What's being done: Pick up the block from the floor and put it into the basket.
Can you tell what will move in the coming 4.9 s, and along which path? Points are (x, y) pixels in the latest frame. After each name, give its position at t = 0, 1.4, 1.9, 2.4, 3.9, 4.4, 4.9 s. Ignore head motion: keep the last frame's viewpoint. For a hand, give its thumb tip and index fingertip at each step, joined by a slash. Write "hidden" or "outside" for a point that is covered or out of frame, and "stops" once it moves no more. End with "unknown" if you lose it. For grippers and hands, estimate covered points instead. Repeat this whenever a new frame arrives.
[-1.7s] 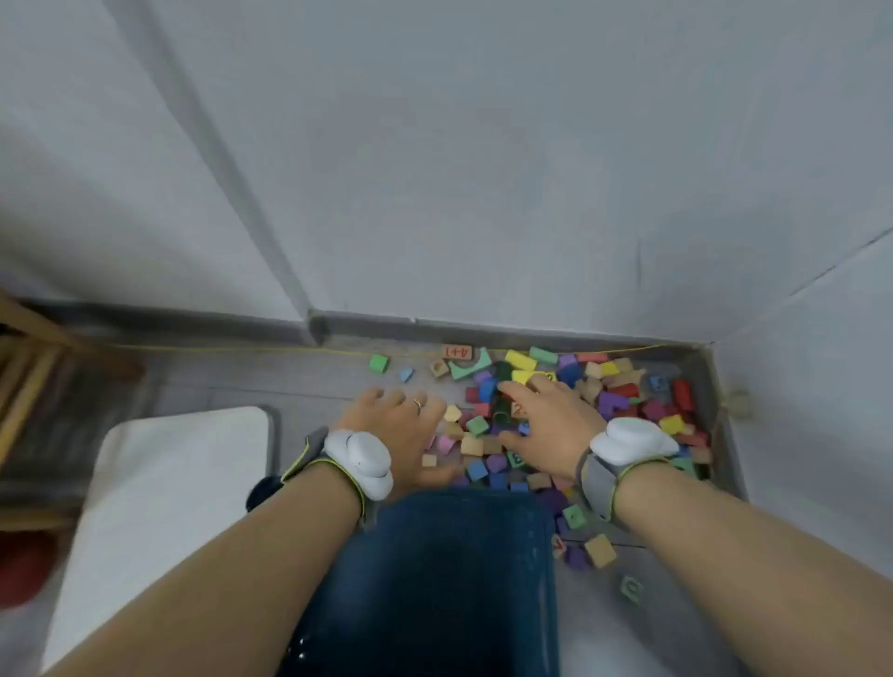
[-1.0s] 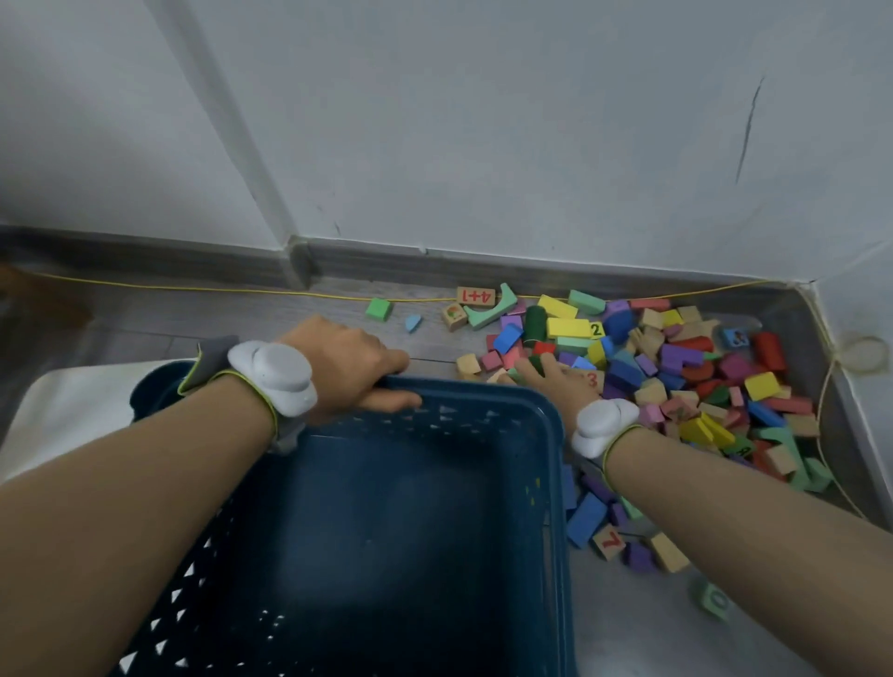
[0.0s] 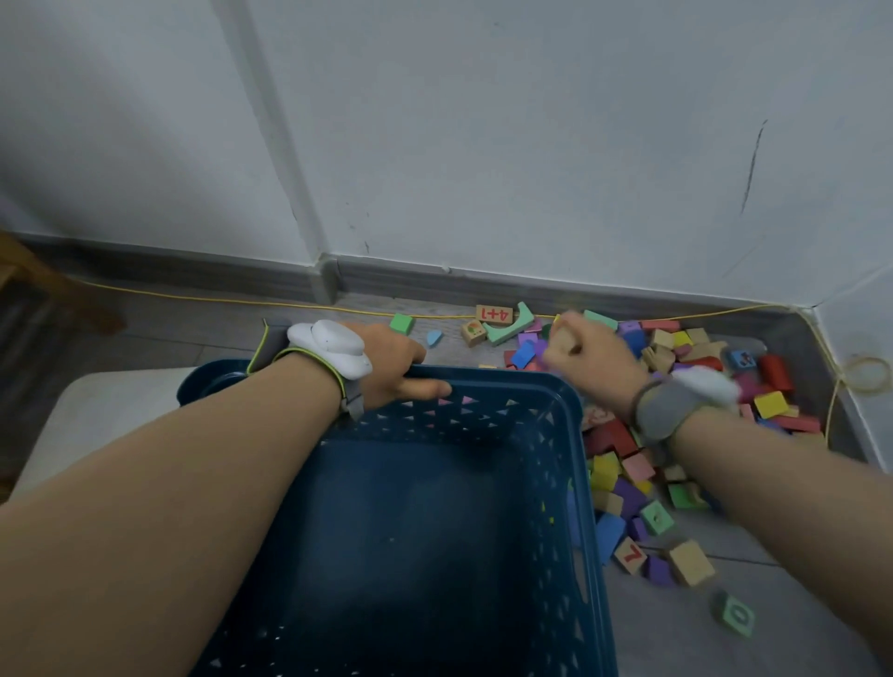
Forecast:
dark blue plastic basket: (398, 530) (410, 552) (410, 542) (401, 550) (399, 543) stops
handful of green, purple and tan blocks: (564, 342) (409, 546) (409, 546) (409, 546) hidden hidden hidden
handful of small blocks and wooden stick: hidden hidden hidden (576, 460) (448, 487) stops
left hand: (449, 383)/(394, 369) (482, 375)/(419, 368) (481, 372)/(421, 367) (475, 369)/(422, 364) (486, 365)/(427, 365) stops
right hand: (549, 337)/(551, 329) (583, 518)/(579, 463) unknown

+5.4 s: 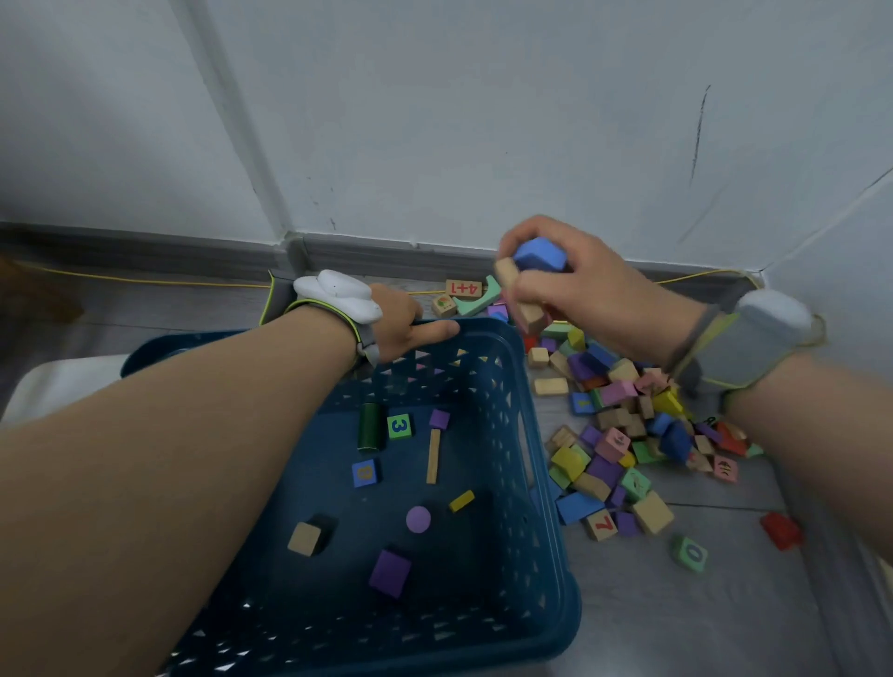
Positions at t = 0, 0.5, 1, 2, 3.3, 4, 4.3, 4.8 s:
dark blue plastic basket: (363, 503) (360, 507) (361, 505) (360, 506) (360, 507) (357, 508) (357, 511) (368, 528)
handful of blue, red and tan blocks: (530, 272) (439, 496) (439, 496) (439, 496) (439, 496) (439, 496) hidden hidden
handful of blue, yellow and green blocks: hidden hidden hidden hidden (555, 445) (513, 305) (442, 449) (445, 527)
left hand: (455, 328)/(392, 336) (446, 327)/(400, 333) (458, 326)/(408, 336) (461, 328)/(406, 339) (461, 329)/(405, 337) (446, 327)/(406, 339) (450, 331)/(419, 340) (478, 337)/(454, 343)
right hand: (503, 298)/(492, 282) (455, 359)/(452, 357) (542, 532)/(521, 463) (532, 484)/(513, 438) (534, 454)/(521, 422) (506, 335)/(475, 283) (468, 388)/(450, 366) (591, 527)/(590, 465)

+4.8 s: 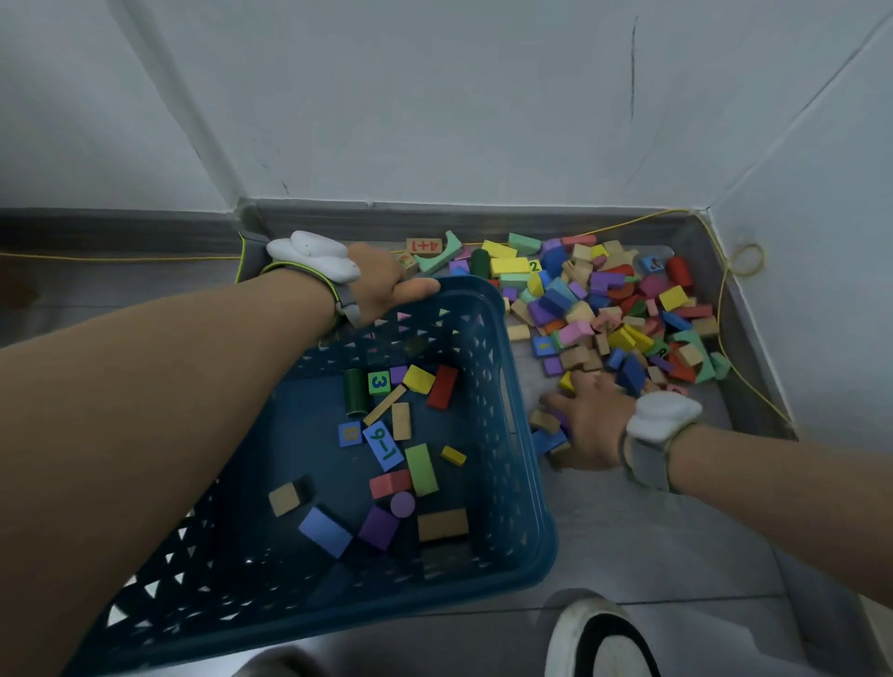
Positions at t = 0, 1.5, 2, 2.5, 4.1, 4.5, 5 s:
dark blue plastic basket: (338, 466) (360, 468) (366, 472) (375, 476) (374, 480) (370, 482) (365, 487)
handful of purple, blue and green blocks: (561, 430) (556, 262) (467, 412) (469, 421) stops
handful of tan and green cubes: (613, 445) (613, 445) (612, 444) (610, 442) (569, 472) (581, 290) (441, 434)
left hand: (429, 281)/(409, 290) (460, 293)/(415, 307) (459, 296)/(452, 299) (478, 298)/(452, 306) (478, 302)/(434, 309) (470, 301)/(436, 312) (473, 299)/(419, 314)
right hand: (551, 453)/(550, 399) (530, 263)/(532, 230) (473, 387)/(458, 376) (608, 476)/(619, 403) (558, 489)/(546, 448) (558, 329)/(572, 265) (580, 352)/(584, 349)

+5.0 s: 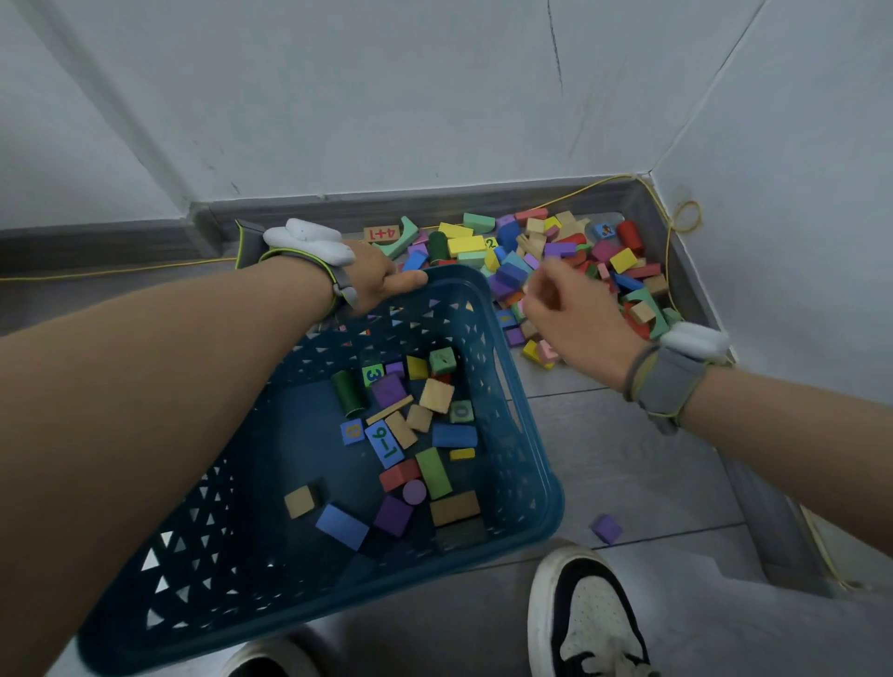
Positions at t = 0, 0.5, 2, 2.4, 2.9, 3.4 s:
dark blue plastic basket: (338, 465) (339, 466) (277, 469) (275, 477) (272, 467) (271, 469)
small purple cube: (606, 528) (578, 509) (308, 425) stops
left hand: (423, 276)/(374, 296) (425, 277)/(380, 295) (361, 309)/(316, 305) (362, 313)/(313, 315) (359, 298)/(317, 312) (361, 295)/(309, 310)
right hand: (529, 316)/(533, 313) (584, 527)/(576, 469) (407, 249)/(399, 261) (486, 416)/(493, 385) (462, 453)/(473, 398) (461, 405)/(457, 389)

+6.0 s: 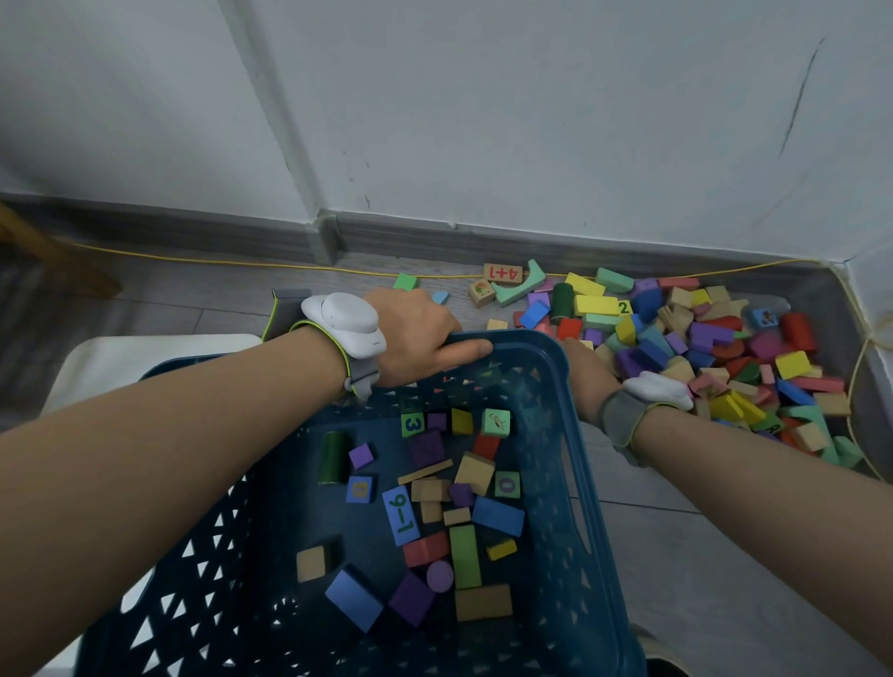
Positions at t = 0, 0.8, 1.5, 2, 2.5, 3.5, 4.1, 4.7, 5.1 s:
handful of wooden blocks and green cube: (565, 370) (441, 464) (407, 490) (407, 490) (407, 490) (407, 490) hidden hidden hidden
handful of tan, purple and yellow blocks: hidden hidden hidden (583, 377) (579, 386) (576, 310) (476, 491) (491, 541) (491, 541)
handful of pink and assorted blocks: hidden hidden hidden hidden hidden hidden (660, 405) (646, 408) (642, 409)
right hand: (540, 359)/(537, 362) (521, 275)/(510, 281) (564, 396)/(554, 371) (555, 408)/(549, 373) (554, 404)/(548, 381) (565, 313)/(553, 302) (526, 285)/(517, 293) (642, 434)/(627, 395) (631, 427)/(611, 403)

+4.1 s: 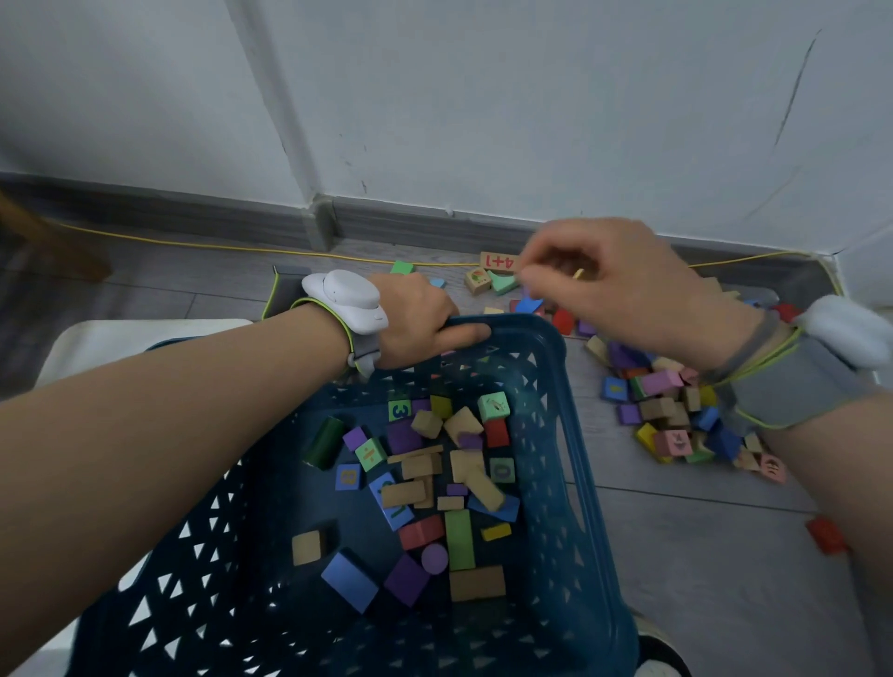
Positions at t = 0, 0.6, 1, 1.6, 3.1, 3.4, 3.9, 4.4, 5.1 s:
dark blue plastic basket: (360, 503) (361, 504) (361, 504) (360, 505) (354, 532) (353, 531) (351, 534) (347, 540) (342, 542)
handful of tan, purple and yellow blocks: (474, 472) (487, 521) (487, 521) (487, 521) hidden hidden hidden hidden hidden
handful of pink and assorted blocks: (656, 387) (640, 395) (634, 397) (586, 394) (477, 482) stops
handful of pink, purple, green and blue blocks: hidden hidden hidden hidden (470, 337) (472, 338) (481, 356) (478, 253) (342, 537)
left hand: (486, 328)/(426, 333) (486, 329)/(422, 334) (486, 328)/(423, 333) (487, 328)/(423, 333) (487, 378)/(428, 370) (488, 379)/(425, 372) (487, 377)/(425, 370) (487, 378)/(417, 378) (449, 331)/(397, 365)
right hand: (527, 269)/(517, 276) (634, 420)/(620, 383) (623, 414)/(605, 391) (580, 408)/(570, 385) (465, 385)/(448, 346) (468, 380)/(458, 345) (480, 367)/(475, 344) (502, 253)/(459, 240) (409, 466)/(398, 472)

